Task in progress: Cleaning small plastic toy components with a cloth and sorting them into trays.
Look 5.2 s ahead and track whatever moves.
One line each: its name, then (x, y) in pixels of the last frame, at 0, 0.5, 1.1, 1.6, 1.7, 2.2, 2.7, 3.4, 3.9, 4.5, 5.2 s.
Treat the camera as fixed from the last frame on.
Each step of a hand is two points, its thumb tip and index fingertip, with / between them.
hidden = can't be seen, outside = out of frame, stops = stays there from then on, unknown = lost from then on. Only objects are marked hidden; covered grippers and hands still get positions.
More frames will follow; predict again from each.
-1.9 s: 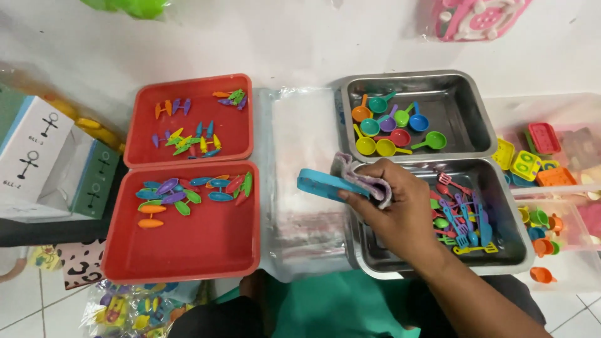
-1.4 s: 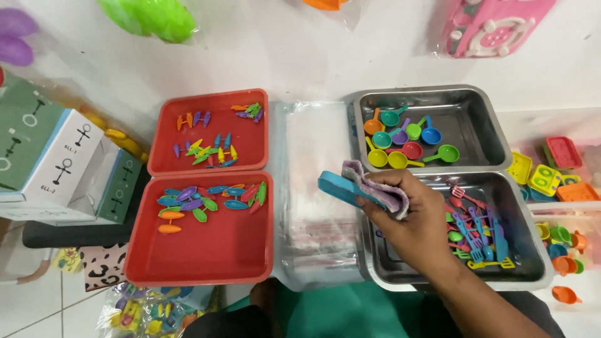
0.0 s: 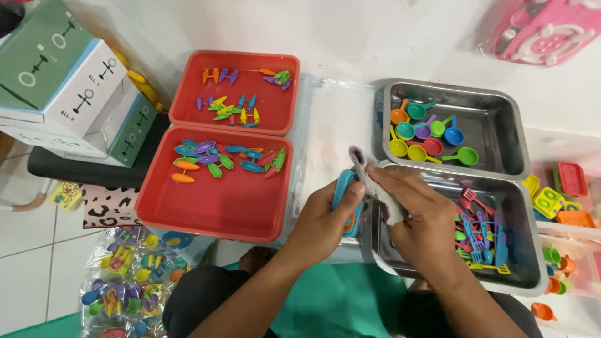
blue toy stove with orange burners: (348, 202) (317, 179) (329, 182) (350, 214) (340, 214) (360, 203) (348, 197) (342, 177) (355, 202) (342, 181) (344, 166)
grey and purple cloth: (377, 191) (350, 216) (349, 216) (361, 184) (359, 191) (406, 184) (412, 185) (355, 201) (372, 208) (353, 215) (423, 179)
left hand: (361, 181)/(357, 207) (298, 159)/(296, 123) (315, 192)/(339, 160) (342, 184)/(361, 179) (326, 178)/(355, 152) (350, 176)/(363, 161) (352, 175)/(364, 168) (320, 169)/(350, 145) (352, 185)/(369, 160) (330, 175)/(348, 147) (354, 159)/(340, 138)
right hand: (383, 191)/(368, 173) (353, 232)/(341, 204) (359, 241)/(337, 208) (370, 221)/(354, 180) (365, 224)/(348, 190) (414, 182)/(405, 166) (411, 178)/(419, 162) (346, 226)/(337, 195) (373, 212)/(369, 179) (353, 232)/(349, 202) (433, 171)/(428, 156)

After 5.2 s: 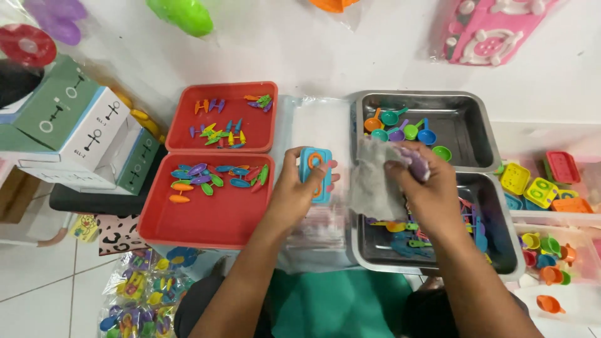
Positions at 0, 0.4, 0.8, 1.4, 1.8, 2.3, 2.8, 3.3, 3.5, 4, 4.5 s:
grey and purple cloth: (383, 178) (405, 184) (385, 196) (356, 200) (302, 184) (294, 185) (286, 186) (323, 187) (316, 174) (329, 192) (339, 184)
orange toy cup: (550, 275) (550, 275) (550, 275) (550, 275) (550, 275) (550, 275) (560, 249) (329, 170) (313, 193) (343, 178) (335, 204)
left hand: (323, 167)/(311, 151) (327, 168)/(318, 142) (369, 191)/(374, 180) (355, 183)/(353, 188) (297, 177)/(304, 162) unknown
right hand: (391, 170)/(385, 158) (403, 174)/(410, 172) (397, 179)/(386, 181) (383, 180)/(374, 176) (530, 221)/(542, 199) (537, 275)/(562, 263) (537, 254)/(570, 242) (330, 193)/(330, 158) (317, 211)/(322, 175) (339, 202)/(346, 168) (334, 222)/(341, 186)

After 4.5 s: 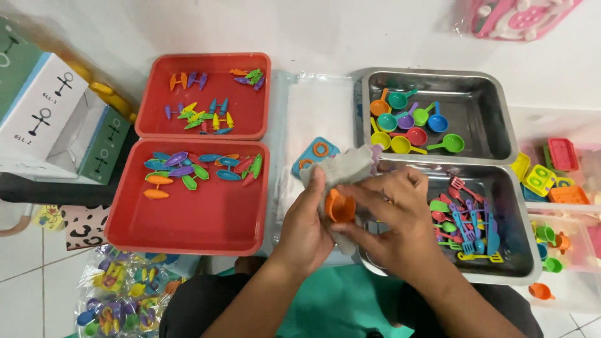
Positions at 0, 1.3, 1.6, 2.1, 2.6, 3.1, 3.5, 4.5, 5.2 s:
grey and purple cloth: (343, 178) (345, 191) (341, 188) (348, 185) (349, 199) (349, 207) (351, 212) (347, 201) (346, 191)
orange toy cup: (340, 206) (374, 164) (356, 185) (371, 177) (361, 194) (363, 197) (367, 194) hidden (363, 182)
left hand: (313, 171)/(355, 166) (314, 169)/(353, 158) (319, 169)/(357, 157) (355, 192)/(361, 176) (352, 194)/(352, 204) (351, 198)/(361, 194) (349, 194)/(353, 203) (350, 191)/(354, 190) (351, 181)/(347, 177)
right hand: (336, 223)/(347, 183) (361, 189)/(371, 151) (352, 206)/(357, 165) (367, 190)/(372, 164) (360, 210)/(369, 176) (357, 216)/(365, 192) (363, 200)/(359, 185) (356, 191)/(361, 187) (367, 193)/(368, 165)

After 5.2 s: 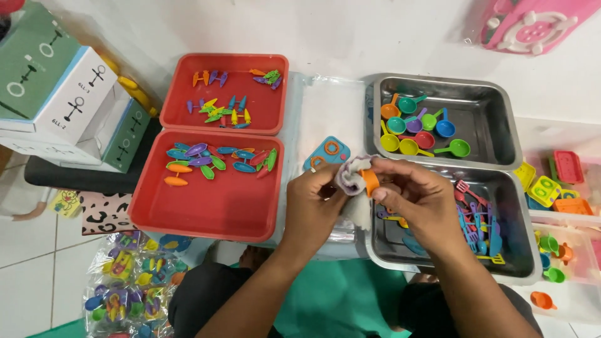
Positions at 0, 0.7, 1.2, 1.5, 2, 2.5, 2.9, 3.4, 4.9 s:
blue toy stove with orange burners: (327, 156) (327, 156) (327, 156) (327, 156) (327, 156) (327, 156) (327, 156) (327, 156) (326, 134)
grey and purple cloth: (354, 188) (364, 201) (368, 211) (356, 198) (364, 210) (359, 209) (259, 161) (224, 158) (236, 155)
orange toy cup: (370, 181) (376, 198) (377, 201) (369, 179) (373, 183) (368, 183) (379, 175) (321, 147) hidden
left hand: (359, 178)/(356, 175) (357, 189)/(370, 177) (362, 190)/(372, 184) (350, 180)/(352, 173) (355, 186)/(357, 179) (346, 189)/(363, 174) (238, 143)/(241, 127) (183, 123)/(204, 119) (226, 130)/(223, 129)
right hand: (373, 192)/(374, 166) (374, 188)/(368, 195) (373, 181)/(370, 206) (376, 185)/(367, 179) (381, 181)/(369, 182) (372, 187)/(361, 184) (386, 162)/(375, 159) (327, 134)/(321, 131) (337, 150)/(328, 117)

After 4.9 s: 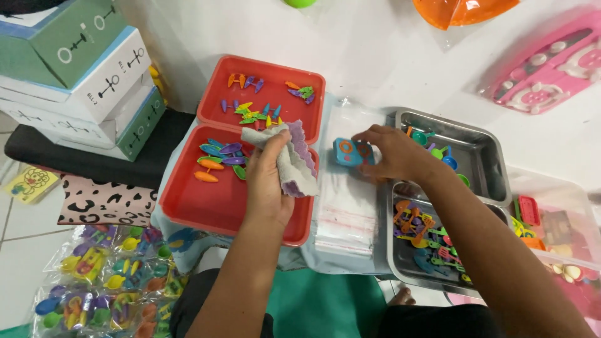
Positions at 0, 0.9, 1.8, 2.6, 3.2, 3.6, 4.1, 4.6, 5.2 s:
blue toy stove with orange burners: (353, 153) (352, 141) stops
grey and purple cloth: (289, 158) (302, 164) (344, 170) (345, 174) (365, 188) (399, 187) (404, 190) (363, 166) (394, 187)
yellow toy frying pan: (425, 175) (425, 175) (425, 175) (428, 177) (411, 189) (415, 176) (405, 187) (419, 180) (403, 183)
left hand: (289, 133)/(278, 131) (297, 139)/(296, 130) (336, 146)/(343, 158) (330, 145)/(340, 155) (356, 173)/(368, 182) (390, 196)/(405, 173) (401, 194)/(405, 208) (354, 173)/(361, 177) (397, 190)/(400, 189)
right hand: (361, 169)/(356, 138) (437, 154)/(441, 133) (440, 151)/(440, 146) (426, 179)/(425, 168) (415, 202)/(399, 169) (408, 195)/(407, 193) (403, 212)/(398, 206) (422, 199)/(413, 199) (401, 208)/(396, 206)

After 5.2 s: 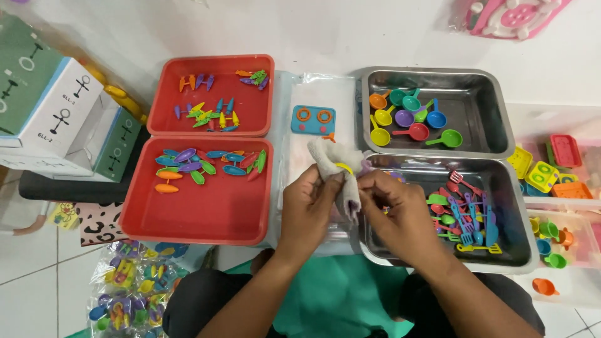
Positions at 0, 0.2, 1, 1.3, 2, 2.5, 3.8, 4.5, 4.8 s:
grey and purple cloth: (339, 174) (342, 184) (359, 205) (322, 179) (340, 186) (350, 211) (262, 162) (257, 167) (283, 160)
yellow toy frying pan: (345, 168) (347, 178) (334, 170) (328, 167) (351, 183) (365, 200) (364, 181) (318, 169) (318, 169)
left hand: (341, 177)/(348, 174) (335, 186)/(346, 182) (343, 198)/(346, 189) (316, 177)/(326, 183) (324, 189)/(328, 173) (333, 200)/(335, 198) (249, 165)/(265, 159) (250, 161)/(257, 151) (266, 153)/(271, 142)
right hand: (356, 194)/(349, 193) (360, 198)/(354, 197) (373, 196)/(367, 205) (344, 199)/(335, 208) (362, 187)/(369, 216) (367, 184)/(378, 221) (366, 183)/(357, 170) (434, 168)/(434, 151) (461, 194)/(456, 179)

